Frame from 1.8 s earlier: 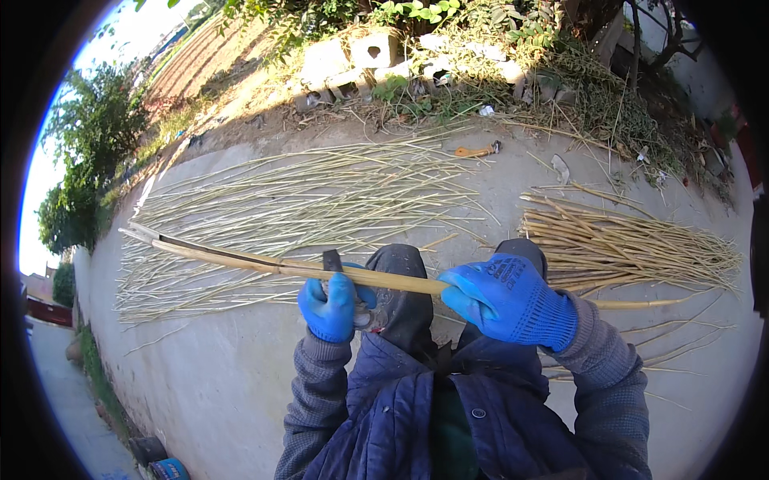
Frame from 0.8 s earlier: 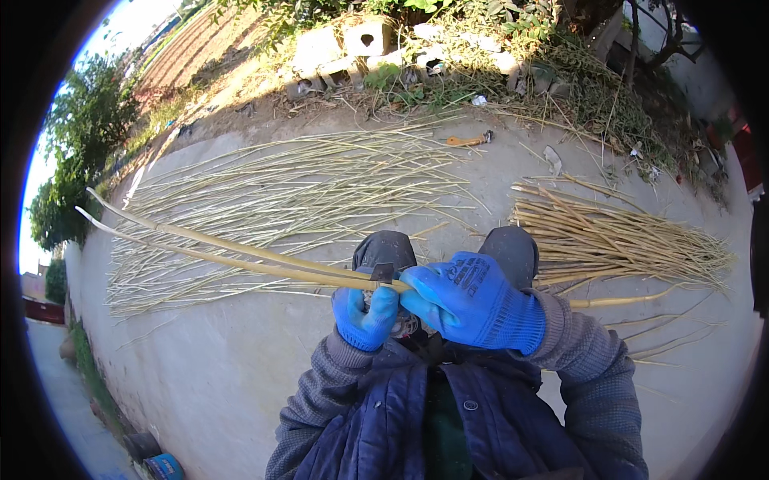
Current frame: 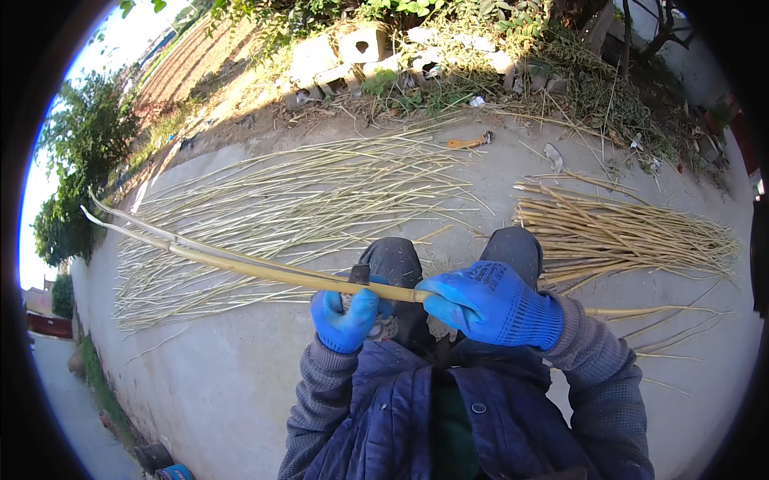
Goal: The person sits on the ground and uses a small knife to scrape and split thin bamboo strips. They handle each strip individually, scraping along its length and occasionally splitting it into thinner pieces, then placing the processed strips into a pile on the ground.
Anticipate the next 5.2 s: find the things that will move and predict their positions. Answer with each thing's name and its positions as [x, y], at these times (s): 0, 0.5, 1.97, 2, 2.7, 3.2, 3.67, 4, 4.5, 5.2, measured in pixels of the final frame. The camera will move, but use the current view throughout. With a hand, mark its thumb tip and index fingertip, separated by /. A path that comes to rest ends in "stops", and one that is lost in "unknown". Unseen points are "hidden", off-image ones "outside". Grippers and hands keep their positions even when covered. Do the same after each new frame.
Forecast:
small knife with wrapped handle: [368, 300] [392, 311] [277, 346] [268, 349] [263, 361] [287, 355] [304, 345] [310, 347] [308, 343] [327, 336]
long yellow bamboo stalk: [373, 290] [363, 301] [306, 335] [302, 334] [288, 336] [296, 337] [301, 338] [304, 341] [309, 330] [320, 324]
left hand: [369, 288]/[375, 280] [389, 308]/[391, 297] [251, 343]/[276, 316] [244, 345]/[268, 319] [236, 362]/[253, 337] [256, 347]/[276, 329] [291, 345]/[307, 324] [295, 342]/[307, 323] [277, 331]/[296, 317] [301, 317]/[320, 308]
right hand: [428, 308]/[429, 295] [428, 329]/[440, 306] [346, 341]/[359, 327] [344, 340]/[359, 327] [298, 336]/[307, 323] [320, 338]/[316, 327] [310, 344]/[317, 335] [311, 347]/[323, 339] [327, 332]/[336, 321] [345, 329]/[358, 319]

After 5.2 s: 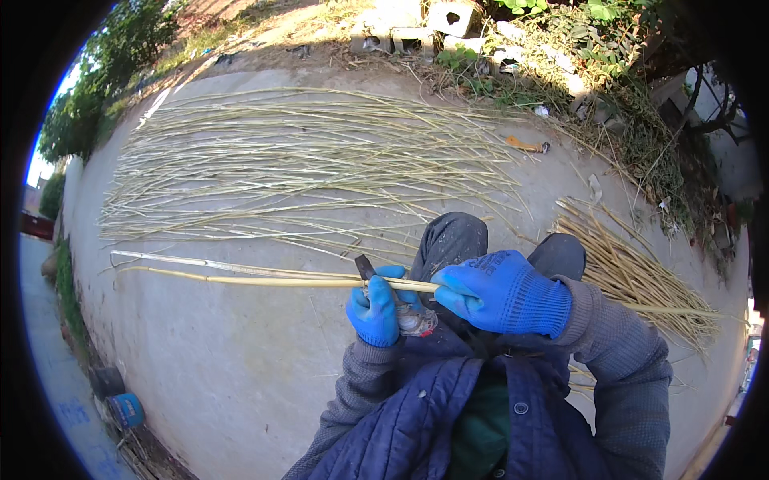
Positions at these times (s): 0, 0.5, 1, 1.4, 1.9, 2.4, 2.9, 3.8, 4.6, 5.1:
small knife with wrapped handle: [390, 300] [376, 290] [424, 283] [411, 251] [376, 262] [373, 256] [385, 256] [411, 252] [445, 251] [480, 274]
long yellow bamboo stalk: [396, 284] [407, 271] [399, 268] [343, 207] [324, 232] [347, 228] [356, 226] [356, 208] [377, 197] [391, 195]
left hand: [367, 271]/[387, 265] [352, 267]/[372, 256] [423, 266]/[435, 259] [409, 218]/[418, 231] [369, 230]/[379, 241] [361, 230]/[380, 231] [372, 226]/[390, 228] [398, 220]/[417, 223] [438, 218]/[455, 226] [471, 227]/[481, 234]
right hand: [444, 298]/[457, 290] [465, 281]/[466, 264] [453, 289]/[461, 280] [498, 263]/[491, 246] [477, 261]/[478, 254] [450, 260]/[452, 251] [451, 252]/[459, 249] [466, 247]/[474, 246] [488, 253]/[490, 243] [505, 250]/[511, 243]

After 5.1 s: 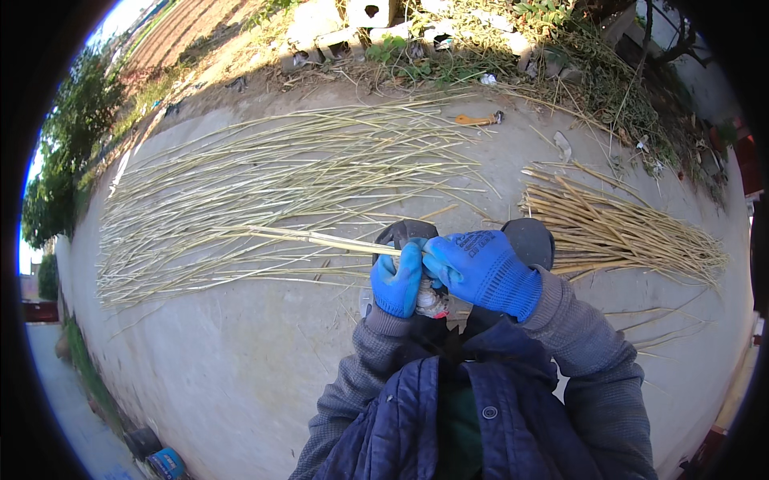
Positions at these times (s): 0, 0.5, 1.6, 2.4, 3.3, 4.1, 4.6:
small knife with wrapped handle: [423, 288] [438, 298] [391, 286] [354, 228] [299, 271] [316, 269] [395, 251]
long yellow bamboo stalk: [306, 236] [314, 235] [263, 269] hidden hidden hidden hidden
long tan bamboo stalk: hidden hidden hidden hidden [581, 277] [565, 231] [584, 231]
left hand: [401, 242]/[417, 244] [422, 249]/[438, 253] [385, 251]/[405, 252] [366, 226]/[350, 230] [304, 254]/[302, 250] [339, 274]/[331, 275] [393, 220]/[398, 215]
right hand: [434, 264]/[440, 255] [444, 270]/[444, 257] [439, 244]/[434, 252] [570, 275]/[571, 268] [548, 287]/[553, 280] [540, 226]/[540, 208] [577, 241]/[584, 220]

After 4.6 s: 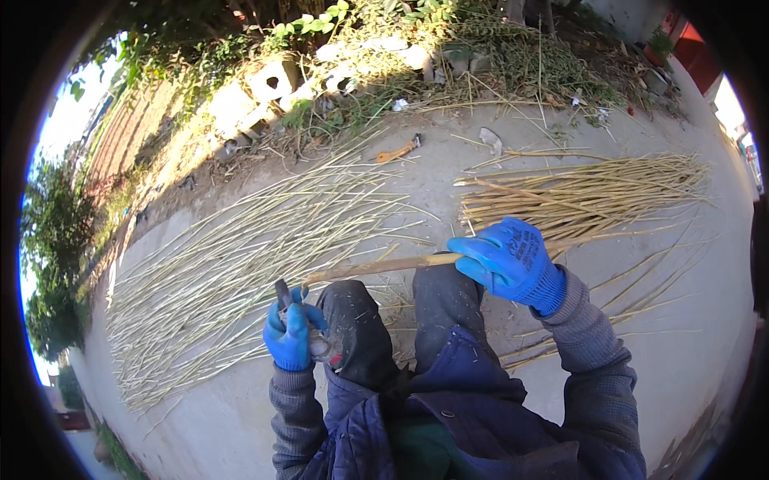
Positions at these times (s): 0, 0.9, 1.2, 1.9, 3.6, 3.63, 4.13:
small knife with wrapped handle: [304, 326] [306, 374] [300, 389] [312, 389] [319, 363] [315, 360] [271, 353]
long tan bamboo stalk: [463, 256] [409, 357] [411, 370] [428, 382] [359, 365] [353, 362] [329, 353]
left hand: [291, 304]/[300, 295] [315, 383]/[313, 338] [319, 387]/[322, 361] [331, 395]/[331, 364] [303, 355]/[335, 342] [286, 350]/[318, 338] [259, 334]/[279, 318]
right hand: [461, 267]/[456, 245] [358, 374]/[327, 350] [349, 388]/[319, 367] [351, 397]/[331, 367] [342, 382]/[340, 365] [345, 380]/[341, 362] [356, 373]/[346, 349]

